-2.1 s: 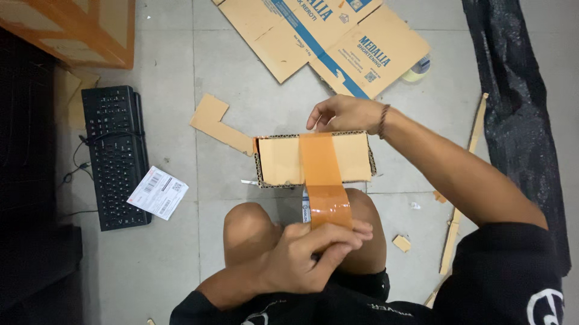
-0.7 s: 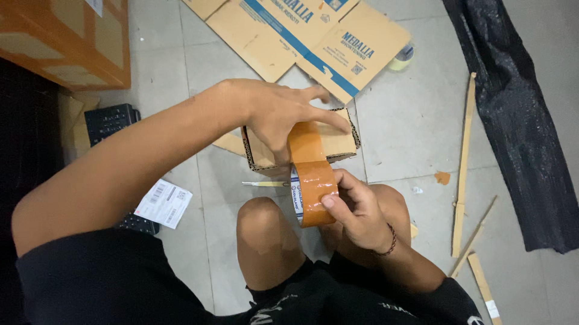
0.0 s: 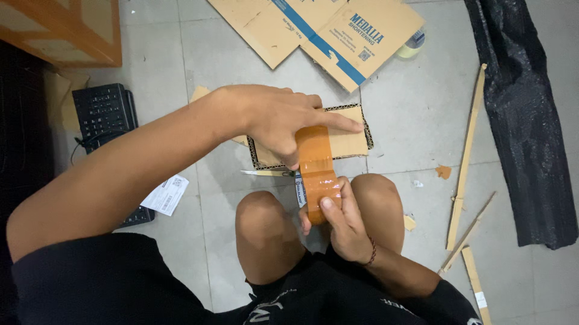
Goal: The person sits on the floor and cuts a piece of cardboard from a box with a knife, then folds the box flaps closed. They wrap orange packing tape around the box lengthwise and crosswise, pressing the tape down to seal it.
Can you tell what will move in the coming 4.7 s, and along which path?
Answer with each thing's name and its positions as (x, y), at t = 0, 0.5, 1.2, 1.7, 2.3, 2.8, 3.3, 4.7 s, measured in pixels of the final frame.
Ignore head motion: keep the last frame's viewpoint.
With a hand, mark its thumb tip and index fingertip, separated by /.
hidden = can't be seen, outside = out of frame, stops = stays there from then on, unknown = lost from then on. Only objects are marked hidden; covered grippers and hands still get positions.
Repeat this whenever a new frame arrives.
long cardboard box with orange tape: (309, 137) (311, 145) (346, 133) (346, 133) (293, 135) (296, 120) (302, 115) (302, 115)
orange packing tape roll: (319, 194) (319, 197) (312, 189) (308, 185) (310, 187) (313, 187) (303, 189) (309, 195)
pale yellow utility knife: (267, 172) (267, 172) (267, 172) (267, 172) (267, 172) (267, 172) (267, 172) (347, 164)
left hand: (282, 166)/(356, 130) (335, 162)/(330, 117) (345, 148)/(361, 85) (312, 188)/(300, 172) (312, 175)/(313, 165) (305, 154)/(325, 150) (292, 152)/(318, 160) (297, 163)/(303, 160)
right hand: (326, 198)/(320, 193) (324, 204)/(317, 195) (316, 177)/(305, 177) (311, 168)/(299, 166) (304, 168)/(310, 120) (312, 154)/(312, 126) (285, 192)/(282, 186) (374, 173)/(328, 151)

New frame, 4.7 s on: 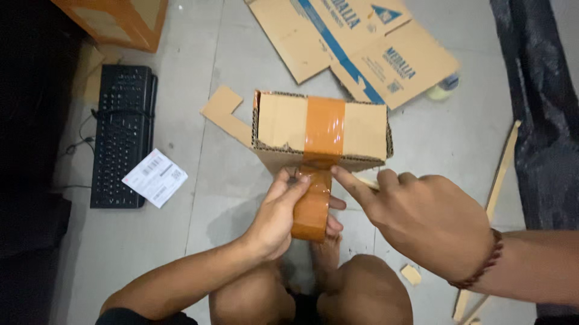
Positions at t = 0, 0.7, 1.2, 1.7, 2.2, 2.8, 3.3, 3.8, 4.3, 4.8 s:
long cardboard box with orange tape: (321, 132) (321, 132) (320, 130) (304, 125) (312, 119) (312, 119) (312, 119) (313, 125) (303, 129) (305, 104)
orange packing tape roll: (310, 217) (296, 196) (229, 145) (249, 138) (219, 149) (365, 208) (356, 181) (349, 189) (337, 192) (346, 190)
pale yellow utility knife: (364, 181) (384, 222) stops
left hand: (304, 176)/(312, 176) (312, 181)/(320, 186) (291, 149)/(232, 141) (274, 133)/(249, 134) (257, 156)/(213, 141) (384, 244)/(343, 175) (390, 217)/(384, 164) (380, 224)/(373, 203) (365, 226)/(351, 201) (309, 235)/(309, 188)
right hand: (391, 206)/(342, 170) (396, 145)/(397, 120) (321, 177)/(400, 120) (341, 160)/(325, 143) (380, 158)/(356, 106) (311, 64)/(312, 51) (277, 32)/(280, 37) (282, 72)/(295, 76) (263, 63)/(266, 83) (355, 197)/(383, 177)

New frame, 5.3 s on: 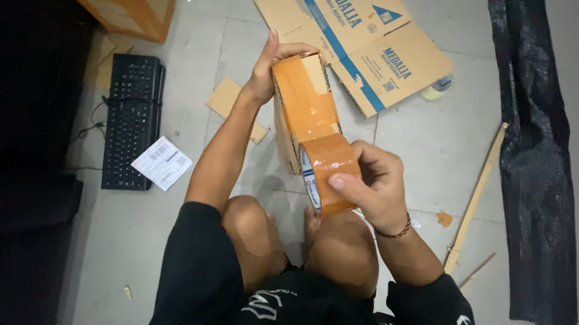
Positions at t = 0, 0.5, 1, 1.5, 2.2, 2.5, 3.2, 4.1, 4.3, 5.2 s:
long cardboard box with orange tape: (304, 107) (318, 98) (318, 104) (311, 76) (306, 74) stops
orange packing tape roll: (330, 175) (333, 198) (322, 194) (318, 180) (307, 175) (306, 174) (296, 175) (298, 179) (292, 182) (263, 168)
pale yellow utility knife: (360, 214) (360, 214) (360, 214) (360, 214) (360, 214) (360, 214) (370, 216) (324, 134) (350, 142) (382, 158)
left hand: (270, 35)/(320, 58) (300, 44)/(328, 44) (300, 44)/(299, 53) (317, 167)/(330, 142) (303, 158)/(305, 161) (302, 152)/(314, 145) (281, 133)/(308, 142) (285, 145)/(291, 145) (282, 154)/(286, 154) (269, 198)/(252, 180)
right hand: (333, 176)/(341, 174) (340, 188)/(319, 188) (327, 188)/(309, 182) (323, 167)/(311, 158) (290, 134)/(313, 90) (288, 135)/(308, 90) (371, 219)/(379, 212) (340, 142)/(342, 133) (367, 156)/(370, 145) (334, 165)/(377, 100)

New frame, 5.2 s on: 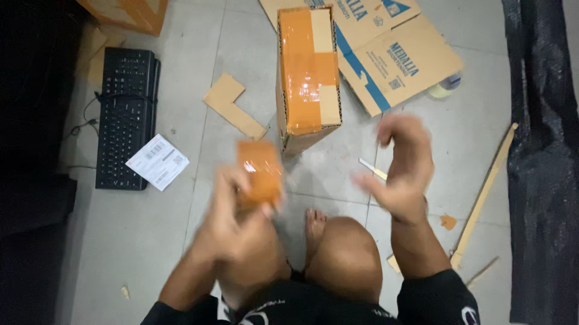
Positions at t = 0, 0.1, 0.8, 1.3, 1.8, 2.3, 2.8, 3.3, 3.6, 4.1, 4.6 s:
orange packing tape roll: (261, 176) (303, 197) (334, 161) (334, 164) (330, 164) (328, 166) (316, 166) (321, 167) (313, 175) (309, 176) (306, 178)
pale yellow utility knife: (374, 170) (374, 170) (374, 170) (374, 170) (374, 170) (374, 170) (374, 170) (374, 170) (374, 170) (374, 170) (381, 187)
left hand: (267, 207)/(249, 188) (298, 240)/(287, 220) (353, 198)/(361, 184) (354, 201)/(358, 192) (342, 201)/(348, 195) (335, 196)/(341, 194) (327, 190)/(329, 194) (329, 187)/(306, 157) (322, 167)/(321, 142) (302, 133)/(319, 137) (284, 134)/(320, 143)
right hand: (335, 176)/(383, 108) (343, 223)/(352, 168) outside (315, 17)/(314, 26) (329, 0)/(305, 21) (317, 8)/(307, 22) (337, 139)/(319, 135) (318, 126)/(314, 102) (313, 129)/(319, 109) (386, 118)/(385, 112) (378, 184)/(383, 176)

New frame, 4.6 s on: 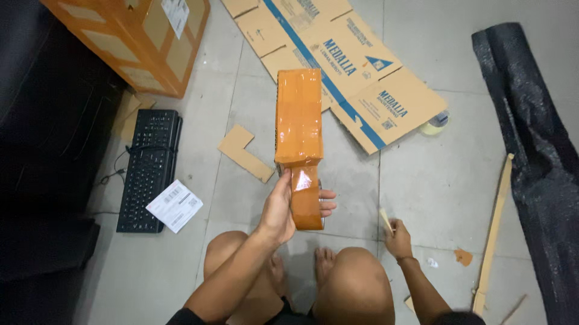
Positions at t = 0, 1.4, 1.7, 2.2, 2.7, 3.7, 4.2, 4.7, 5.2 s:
long cardboard box with orange tape: (299, 117) (299, 117) (300, 127) (354, 130) (356, 170) (279, 167) stops
orange packing tape roll: (308, 209) (251, 196) (245, 141) (298, 147) (213, 251) (333, 209) (333, 212) stops
pale yellow utility knife: (386, 222) (387, 247) stops
left hand: (286, 171)/(319, 178) (249, 183)/(243, 177) (300, 164)/(254, 139) (327, 170)/(301, 147) (226, 243)/(212, 238) (335, 203)/(334, 195) (342, 214)/(344, 197) (344, 210)/(347, 201) (344, 214)/(344, 208)
right hand: (384, 220)/(388, 212) (359, 197)/(361, 173) (304, 162)/(316, 126) (406, 156)/(396, 143) (425, 179)/(441, 156) (341, 199)/(342, 196) (340, 160)/(346, 161) stops

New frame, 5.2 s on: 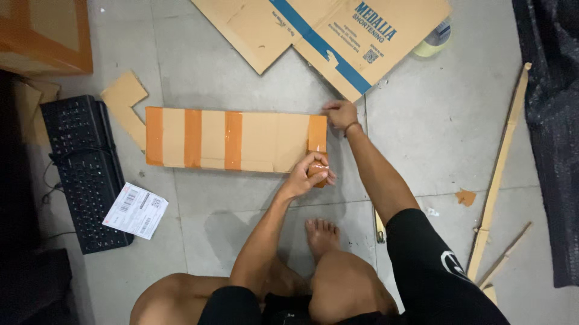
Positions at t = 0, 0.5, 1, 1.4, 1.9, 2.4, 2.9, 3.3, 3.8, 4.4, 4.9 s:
long cardboard box with orange tape: (236, 141) (236, 141) (231, 144) (230, 135) (229, 107) (228, 99) (247, 170) (247, 169) (236, 159) (228, 146) (229, 159)
orange packing tape roll: (318, 173) (317, 162) (314, 162) (321, 143) (321, 160) (316, 149) (340, 188) (327, 137) (343, 185) (330, 186) (330, 192)
left hand: (327, 173)/(326, 165) (327, 173)/(314, 144) (287, 176)/(292, 119) (292, 153)/(295, 101) (290, 131)/(289, 95) (288, 120)/(290, 98) (303, 150)/(301, 153) (311, 188)/(302, 146) (304, 177)/(298, 120) (295, 159)/(298, 119) (298, 157)/(306, 144)
right hand: (319, 107)/(320, 106) (330, 100)/(330, 98) (313, 154)/(315, 151) (328, 134)/(317, 134) (329, 142)/(319, 148) (323, 138)/(316, 136) (337, 179)/(335, 176) (323, 118)/(317, 128) (340, 165)/(337, 170) (333, 170)/(329, 174) (330, 178)/(326, 176)

